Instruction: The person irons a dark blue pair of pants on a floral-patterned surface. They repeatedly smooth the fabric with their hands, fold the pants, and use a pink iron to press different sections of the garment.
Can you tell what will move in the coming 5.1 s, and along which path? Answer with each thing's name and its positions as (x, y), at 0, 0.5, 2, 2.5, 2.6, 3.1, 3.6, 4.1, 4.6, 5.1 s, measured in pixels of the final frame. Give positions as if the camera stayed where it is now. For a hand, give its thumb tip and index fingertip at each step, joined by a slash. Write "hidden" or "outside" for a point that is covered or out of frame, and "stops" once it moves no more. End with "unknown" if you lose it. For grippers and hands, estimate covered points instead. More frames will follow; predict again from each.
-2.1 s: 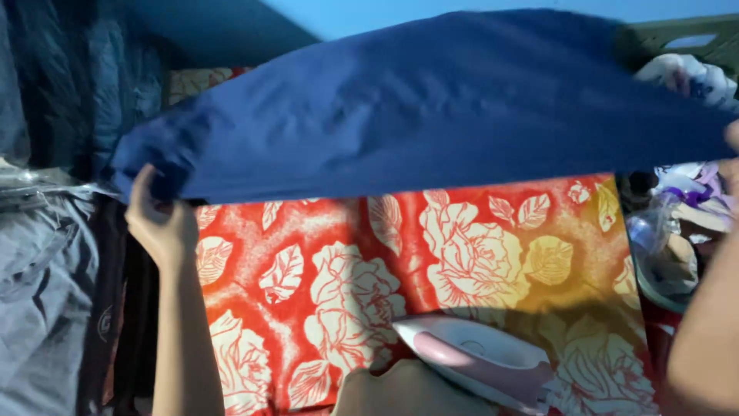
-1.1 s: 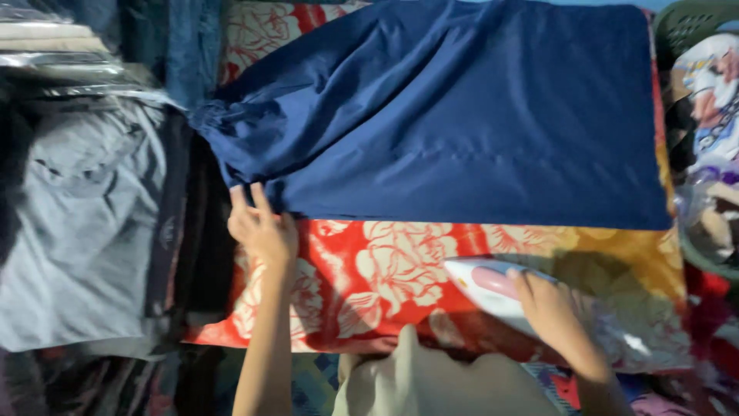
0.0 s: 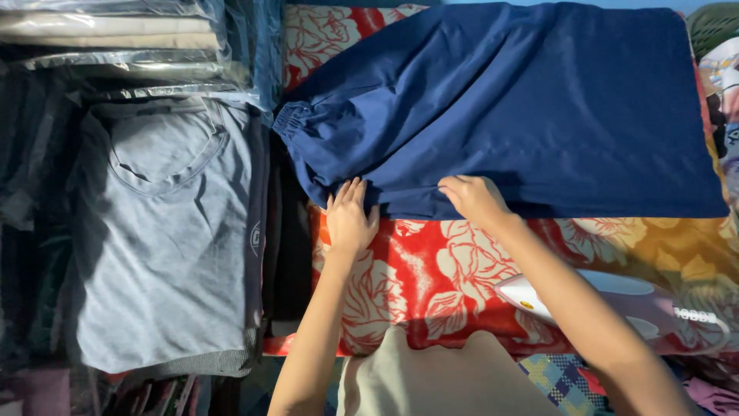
dark blue pants: (514, 116) (523, 114) (514, 113) (509, 110) (509, 109) (509, 110) (509, 110) (523, 111) (528, 116) (537, 117)
left hand: (375, 209)/(365, 182) (390, 202)/(404, 181) (358, 217)/(358, 184) (375, 212)/(364, 182) (376, 215)/(364, 181) (400, 214)/(378, 181) (473, 214)/(478, 195) (464, 208)/(472, 195) (462, 207)/(468, 196) (463, 211)/(468, 200)
right hand: (442, 190)/(438, 186) (466, 210)/(463, 191) (366, 208)/(367, 207) (441, 202)/(440, 199) (461, 201)/(461, 199) (492, 201)/(492, 202) (497, 203)/(503, 201) (540, 212)/(546, 199) (539, 209)/(542, 207) (555, 213)/(560, 207)

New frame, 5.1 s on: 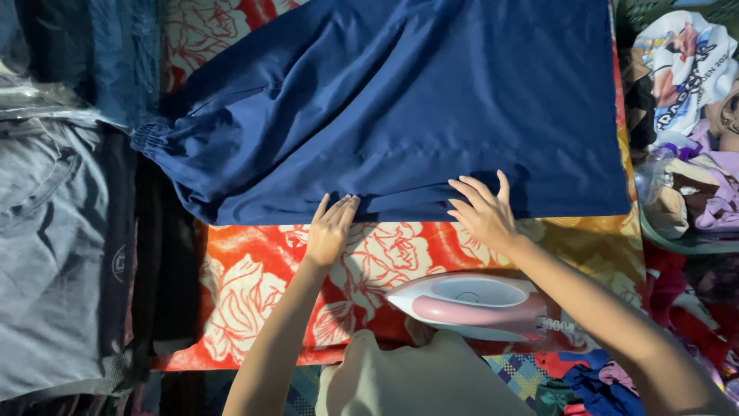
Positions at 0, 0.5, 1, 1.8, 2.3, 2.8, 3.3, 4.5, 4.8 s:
left hand: (352, 212)/(358, 199) (360, 213)/(368, 200) (404, 219)/(416, 210) (419, 221)/(428, 216) (419, 216)/(426, 210) (417, 212)/(416, 208) (418, 209)/(414, 210) (435, 209)/(436, 207) (436, 206)/(435, 205)
right hand: (449, 208)/(454, 202) (459, 219)/(459, 218) (496, 208)/(501, 208) (571, 204)/(573, 193) (564, 197)/(563, 194) (572, 209)/(578, 212) (565, 204)/(566, 205) (593, 195)/(601, 188) (604, 196)/(611, 198)

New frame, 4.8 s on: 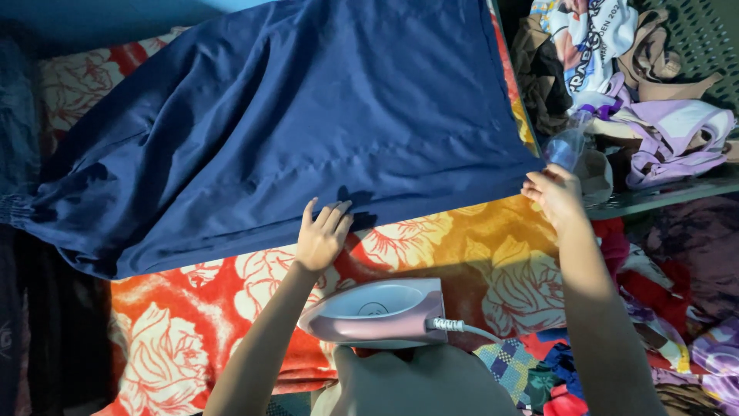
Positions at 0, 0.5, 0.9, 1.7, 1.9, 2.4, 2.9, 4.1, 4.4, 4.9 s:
dark blue pants: (309, 129) (306, 131) (311, 131) (307, 133) (312, 132) (306, 126) (303, 127) (300, 68) (296, 123) (296, 124)
left hand: (350, 220)/(349, 218) (348, 219)/(345, 221) (347, 222)/(345, 225) (348, 230)/(349, 230) (330, 234)/(334, 227) (209, 253)/(215, 227) (152, 282)/(150, 245) (11, 235)/(27, 213) (111, 282)/(120, 253) (158, 254)/(148, 264)
right hand: (528, 172)/(534, 173) (523, 181)/(538, 164) (524, 180)/(540, 167) (521, 183)/(509, 185) (526, 186)/(509, 182) (514, 191)/(510, 176) (529, 182)/(519, 168) unknown

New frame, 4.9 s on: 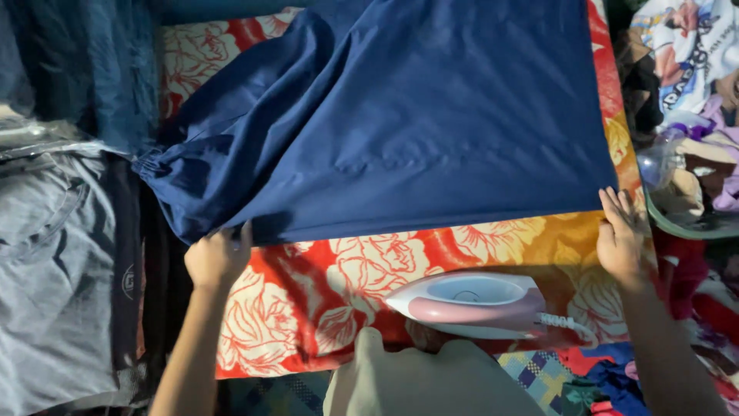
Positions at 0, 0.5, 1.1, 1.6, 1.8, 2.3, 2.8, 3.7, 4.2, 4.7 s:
pink and white iron: (469, 306) (469, 306) (452, 300) (630, 267) (603, 205) (593, 201) (622, 187) stops
left hand: (251, 229)/(239, 238) (514, 235)/(534, 208) (514, 232)/(537, 215) (508, 229)/(534, 214) (507, 230)/(532, 215) (439, 236)/(442, 208) (330, 222)/(334, 205) (282, 229)/(297, 212) (242, 243)/(255, 213) (243, 248)/(252, 217)
right hand: (606, 223)/(601, 195) (588, 206)/(604, 194) (442, 340)/(453, 319) (640, 281)/(662, 295) (613, 203)/(636, 209) (608, 196)/(633, 186) (414, 216)/(405, 200) (359, 234)/(354, 223) (358, 235)/(363, 235) (327, 233)/(324, 221)

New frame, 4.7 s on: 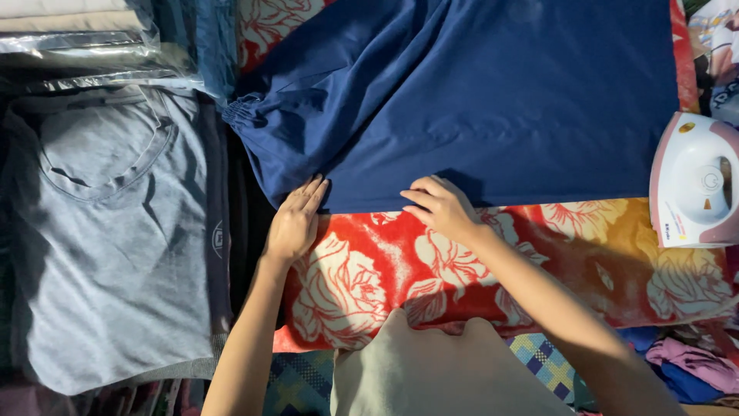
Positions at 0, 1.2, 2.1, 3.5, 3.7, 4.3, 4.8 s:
left hand: (312, 213)/(328, 180) (311, 198)/(311, 173) (391, 187)/(351, 145) (377, 174)/(335, 150) (368, 168)/(329, 152) (343, 182)/(334, 153) (364, 190)/(345, 157)
right hand: (405, 204)/(403, 191) (327, 240)/(314, 214) (491, 186)/(516, 143) (448, 236)/(467, 188) (392, 255)/(401, 206) (354, 260)/(352, 217) (533, 171)/(536, 152)

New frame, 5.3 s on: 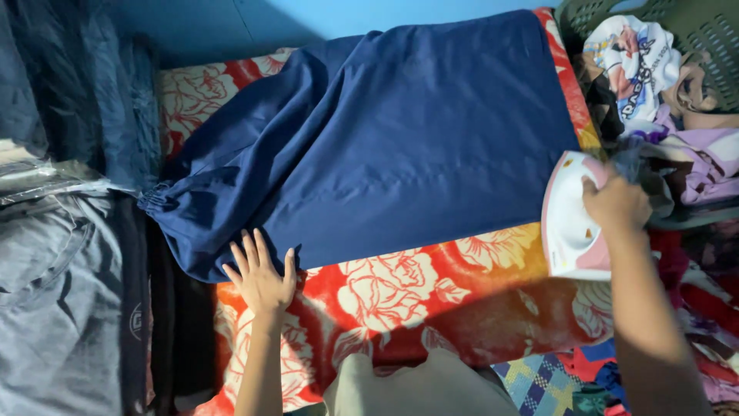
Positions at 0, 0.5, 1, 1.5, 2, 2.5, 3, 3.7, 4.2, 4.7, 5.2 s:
pink and white iron: (584, 217) (574, 236) (525, 202) (530, 206) (526, 227) (481, 238) (467, 236) (349, 259) (489, 213) (433, 212) (385, 216)
left hand: (292, 253)/(255, 231) (296, 253)/(257, 233) (293, 255)/(255, 236) (293, 257)/(255, 237) (292, 257)/(255, 237) (288, 258)/(251, 239) (273, 265)/(252, 242) (265, 266)/(245, 244) (283, 267)/(249, 244) stops
right hand: (588, 180)/(604, 174) (571, 202)/(588, 189) (516, 187)/(501, 161) (506, 198)/(505, 180) (503, 236)/(494, 214) (460, 238)/(452, 218) (443, 234)/(437, 212) (309, 272)/(305, 251) (466, 211)/(470, 190) (404, 209)/(411, 188) (355, 215)/(364, 195)

